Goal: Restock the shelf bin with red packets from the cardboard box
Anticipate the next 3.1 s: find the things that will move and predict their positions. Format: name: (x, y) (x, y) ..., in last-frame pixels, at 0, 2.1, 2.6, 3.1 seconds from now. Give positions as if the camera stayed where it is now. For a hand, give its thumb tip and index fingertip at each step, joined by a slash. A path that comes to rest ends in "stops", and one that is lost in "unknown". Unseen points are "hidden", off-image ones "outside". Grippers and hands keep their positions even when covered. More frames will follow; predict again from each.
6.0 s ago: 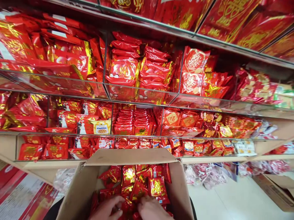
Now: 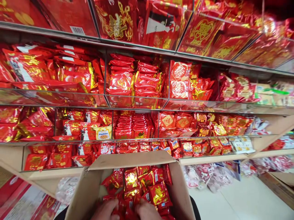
right hand: (139, 216)/(137, 215) (129, 111)/(128, 105) (128, 113)/(128, 108) (135, 182)/(137, 173)

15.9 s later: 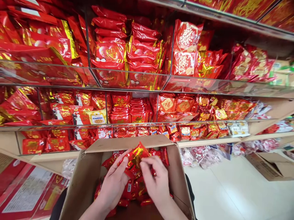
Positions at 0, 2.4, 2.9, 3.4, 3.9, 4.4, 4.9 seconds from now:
red and gold snack packet: (128, 166) (128, 166) (128, 163) (128, 166) (135, 163) (132, 171) (132, 177)
left hand: (127, 158)/(130, 148) (133, 192)/(135, 192) (126, 180)/(130, 174) (124, 171)/(120, 168) (128, 167)/(129, 160) (127, 162)/(127, 163) (124, 164)/(123, 174)

